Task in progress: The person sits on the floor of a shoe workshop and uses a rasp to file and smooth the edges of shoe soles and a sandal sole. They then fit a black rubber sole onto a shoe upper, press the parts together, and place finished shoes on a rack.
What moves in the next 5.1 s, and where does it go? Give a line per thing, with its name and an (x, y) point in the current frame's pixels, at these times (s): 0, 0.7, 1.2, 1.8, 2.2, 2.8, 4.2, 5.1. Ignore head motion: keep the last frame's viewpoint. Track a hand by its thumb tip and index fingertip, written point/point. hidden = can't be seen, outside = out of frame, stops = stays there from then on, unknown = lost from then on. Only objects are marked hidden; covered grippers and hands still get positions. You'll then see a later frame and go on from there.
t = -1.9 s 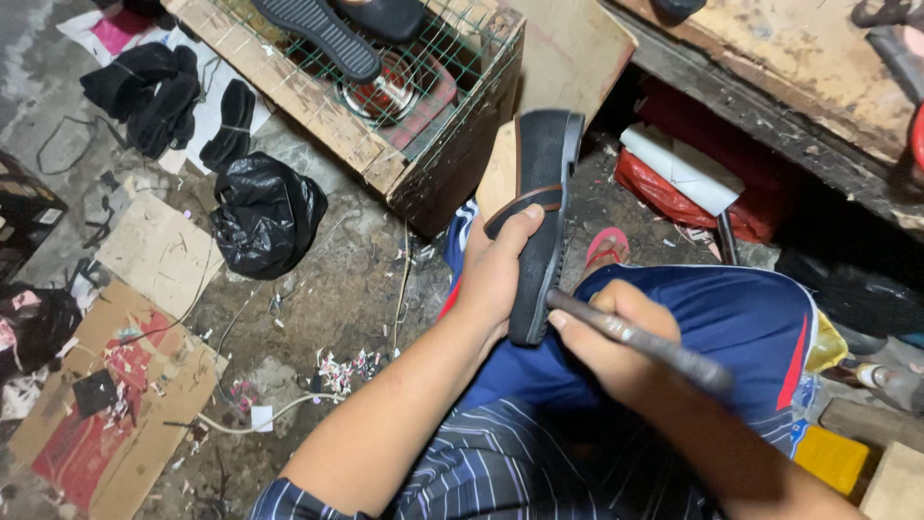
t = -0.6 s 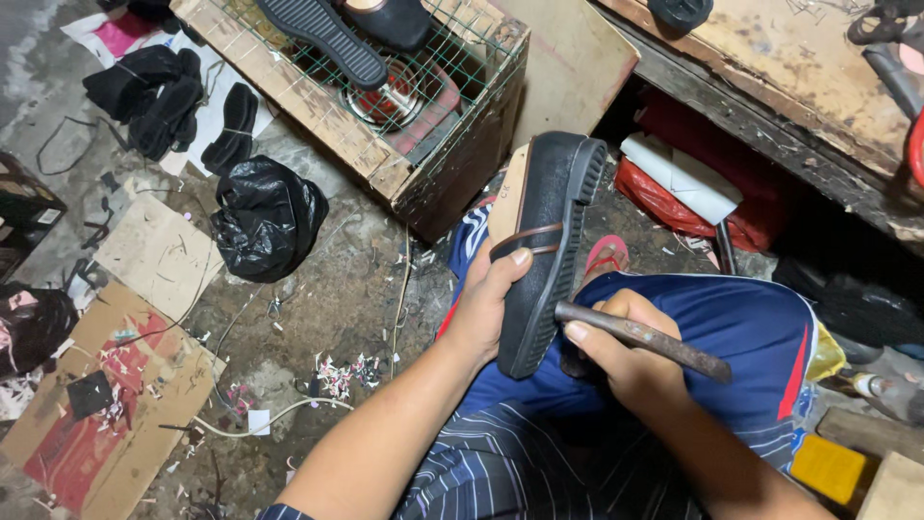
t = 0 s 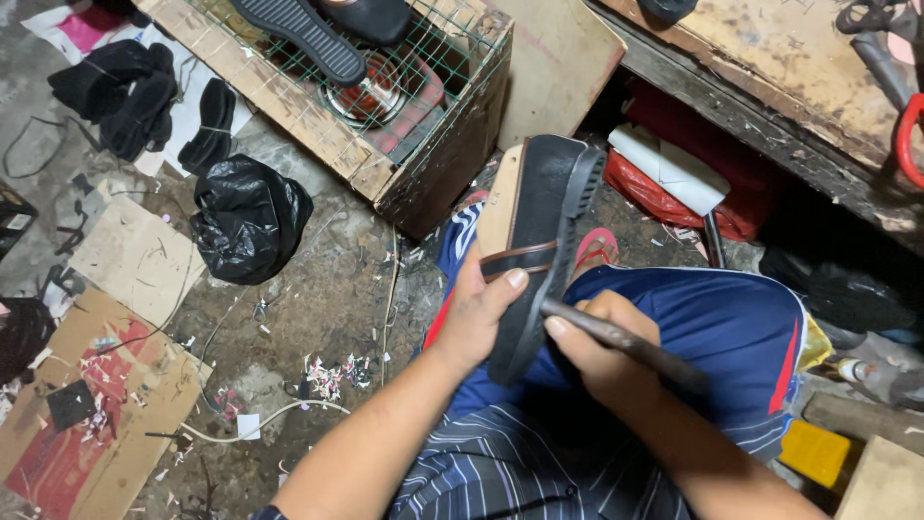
black strap shoe on wooden last: (534, 248) (542, 224) (580, 279) (578, 279) (580, 283) (554, 270) (598, 269) (607, 267)
cobbler's hammer with wooden handle: (612, 338) (661, 332) (778, 330) (742, 310) (694, 250) (728, 225) (735, 269) (670, 330)
left hand: (520, 275)/(520, 221) (565, 292)/(557, 214) (523, 194)/(528, 209) (521, 187)/(517, 197) (529, 187)/(522, 197) (525, 196)/(521, 205) (543, 251)/(518, 224) (567, 296)/(578, 242)
right hand: (561, 317)/(587, 330) (603, 376)/(637, 321) (740, 332)/(732, 328) (676, 330)/(700, 326) (636, 289)/(650, 280) (590, 260)/(609, 243) (655, 343)/(664, 323) (670, 379)/(692, 370)

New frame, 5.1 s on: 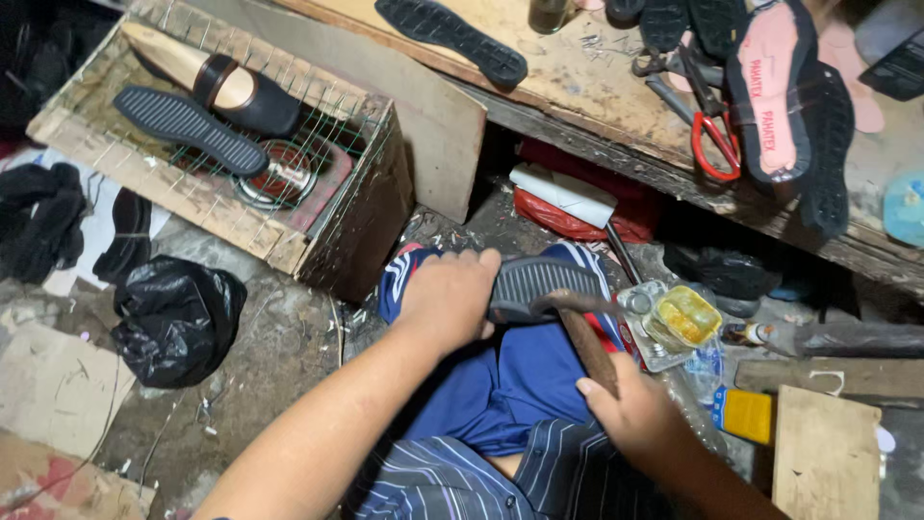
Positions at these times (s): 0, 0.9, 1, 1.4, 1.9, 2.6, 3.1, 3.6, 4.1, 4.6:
cobbler's hammer with wooden handle: (580, 332) (629, 343) (666, 328) (744, 326) (598, 311) (642, 314) (754, 277) (561, 326) (535, 328) (704, 297)
left hand: (486, 322)/(482, 273) (515, 295)/(554, 252) (514, 299)/(556, 252) (517, 303)/(556, 258) (521, 291)/(533, 239) (461, 288)/(425, 251) (463, 293)/(447, 278) (460, 277)/(436, 266) (452, 278)/(445, 269) (445, 283)/(435, 275)
right hand: (590, 376)/(607, 363) (625, 389)/(645, 375) (660, 403)/(669, 397) (665, 397)/(663, 370) (630, 351)/(630, 350) (645, 378)/(649, 384) (661, 358)/(647, 334) (575, 360)/(588, 357) (564, 376)/(588, 365) (595, 374)/(593, 345)

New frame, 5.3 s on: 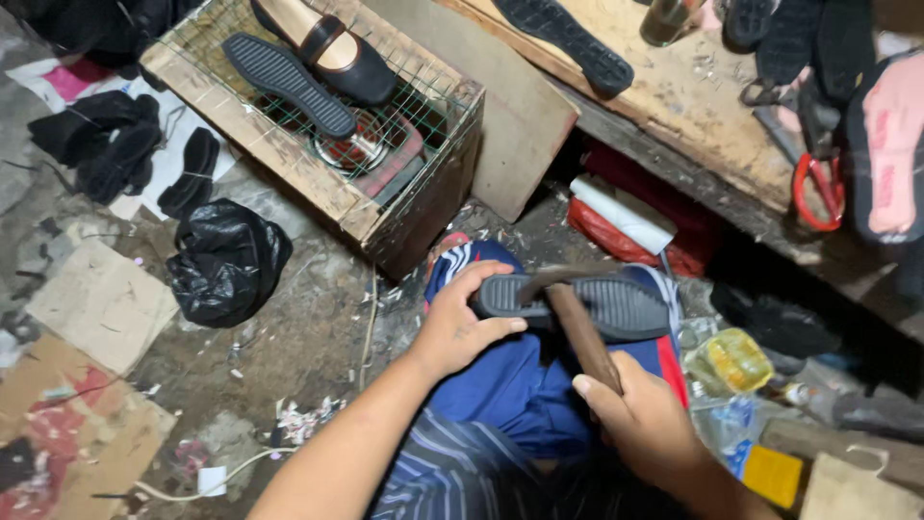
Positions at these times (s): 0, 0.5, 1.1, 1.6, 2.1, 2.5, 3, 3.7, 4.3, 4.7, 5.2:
black strap shoe on wooden last: (575, 303) (566, 311) (502, 346) (501, 339) (497, 345) (503, 349) (500, 328) (506, 321) (546, 317) (555, 342) (559, 365)
cobbler's hammer with wooden handle: (577, 324) (649, 335) (602, 317) (581, 304) (582, 318) (586, 333) (600, 315) (632, 355) (633, 401) (701, 389) (710, 414)
left hand: (522, 325)/(510, 270) (512, 335)/(503, 270) (511, 289)/(518, 270) (505, 281)/(514, 263) (501, 284)/(507, 265) (504, 273)/(516, 264) (512, 278)/(520, 273) (530, 343)/(532, 274) (560, 346)/(559, 272) (565, 370)/(572, 299) (566, 391)/(580, 323)
right hand: (583, 387)/(599, 386) (621, 399)/(621, 386) (565, 337)/(577, 339) (548, 313)/(550, 319) (545, 337)/(543, 333) (546, 358)/(558, 352) (545, 314)/(574, 315) (563, 353)/(599, 355) (591, 359)/(632, 373) (623, 385)/(674, 391) (620, 403)/(669, 407)

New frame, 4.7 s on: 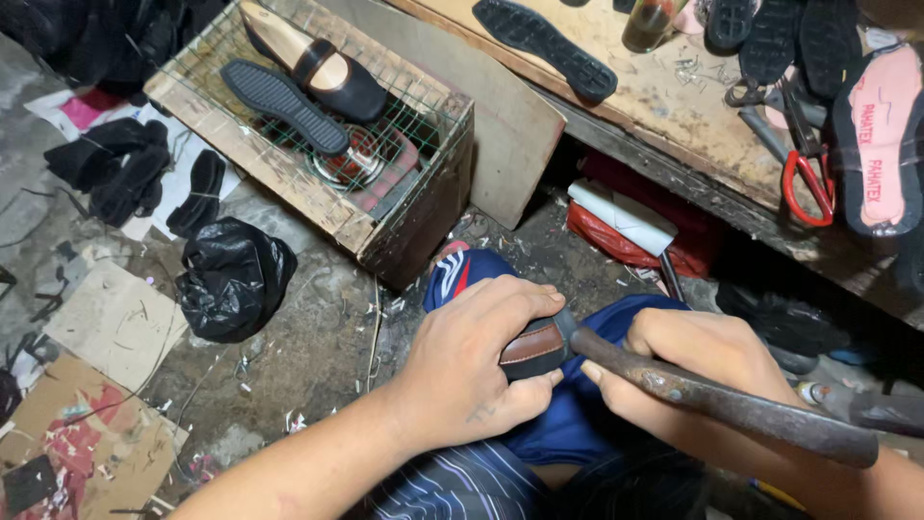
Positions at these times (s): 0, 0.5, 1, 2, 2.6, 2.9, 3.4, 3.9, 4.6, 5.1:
black strap shoe on wooden last: (537, 347) (542, 370) (532, 398) (555, 314) (564, 303) (570, 307) (574, 305) (546, 282) (475, 316) (475, 310)
cobbler's hammer with wooden handle: (686, 390) (696, 415) (691, 417) (665, 427) (627, 435) (672, 416) (665, 402) (644, 391) (584, 368) (580, 343)
left hand: (549, 375)/(552, 304) (551, 395)/(560, 328) (539, 426)/(564, 360) (545, 294)/(521, 264) (545, 293)/(538, 257) (553, 305)/(549, 262) (557, 309)/(554, 263) (518, 312)/(494, 246) (471, 223)/(454, 231) (471, 216)/(443, 214)
right hand: (609, 389)/(660, 393) (607, 407)/(655, 409) (607, 425)/(661, 422) (604, 405)/(637, 415) (599, 405)/(628, 416) (620, 404)/(650, 417) (611, 389)/(638, 402) (593, 386)/(622, 373) (539, 375)/(555, 367) (531, 358)/(534, 350)

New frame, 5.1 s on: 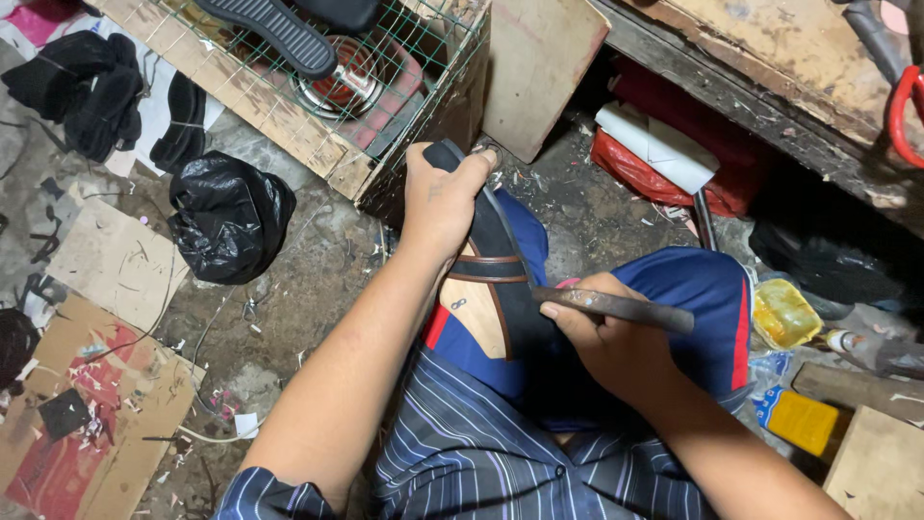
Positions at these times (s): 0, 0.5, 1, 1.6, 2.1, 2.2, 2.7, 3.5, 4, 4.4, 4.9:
black strap shoe on wooden last: (491, 266) (508, 280) (506, 313) (500, 317) (509, 313) (507, 315) (510, 322) (575, 393) (517, 349) (581, 330) (579, 320)
cobbler's hammer with wooden handle: (609, 305) (571, 255) (616, 338) (606, 337) (604, 270) (593, 244) (592, 245) (743, 341) (732, 350) (823, 370) (759, 341)
left hand: (487, 155)/(454, 152) (529, 180)/(481, 163) (513, 219)/(487, 200) (488, 198)/(488, 201) (494, 204)/(507, 220) (497, 206)/(508, 223) (468, 206)/(511, 234) (572, 330)/(586, 340) (610, 362)/(600, 365) (643, 412)/(646, 332) (647, 404)/(654, 333)
right hand: (553, 320)/(556, 311) (553, 301)/(570, 284) (563, 350)/(580, 344) (544, 345)/(564, 338) (541, 289)/(563, 282) (537, 271)/(556, 264) (552, 248)/(561, 252) (651, 380)/(682, 365) (648, 386)/(684, 364) (728, 378)/(744, 379) (684, 372)/(694, 367)

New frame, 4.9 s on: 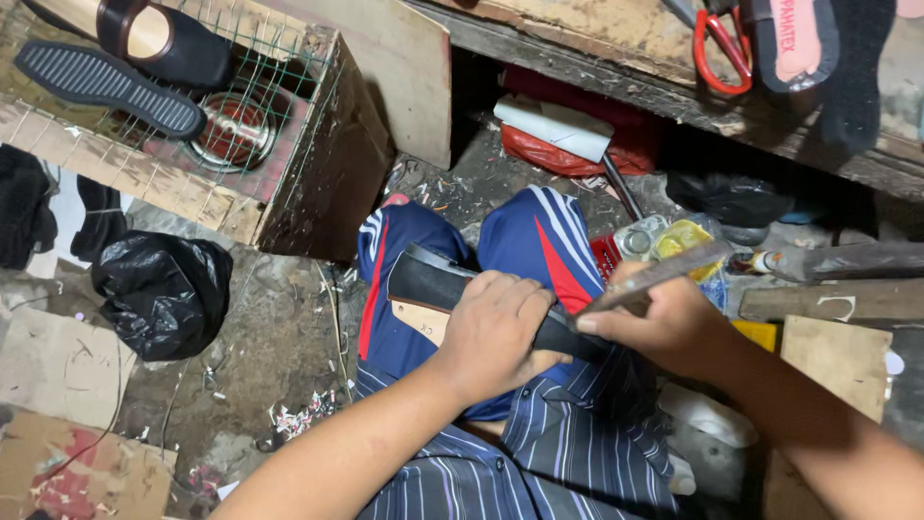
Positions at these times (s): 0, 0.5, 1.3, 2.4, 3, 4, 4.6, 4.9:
black strap shoe on wooden last: (484, 303) (478, 309) (468, 260) (483, 270) (475, 258) (477, 258) (404, 309) (397, 310)
cobbler's hammer with wooden handle: (647, 280) (602, 290) (645, 257) (619, 272) (665, 353) (490, 288) (626, 332) (519, 358)
left hand: (563, 364)/(549, 297) (501, 371)/(470, 276) (467, 299)/(471, 216) (475, 297)/(456, 221) (414, 261)/(398, 241) (433, 294)/(405, 243) (355, 246)/(354, 208) (346, 255)/(347, 231)
right hand: (591, 326)/(602, 319) (549, 339)/(575, 329) (619, 291)/(597, 273) (605, 316)/(615, 312) (548, 312)/(566, 299) (511, 336)/(523, 328) (559, 355)/(559, 328) (487, 365)/(478, 331)

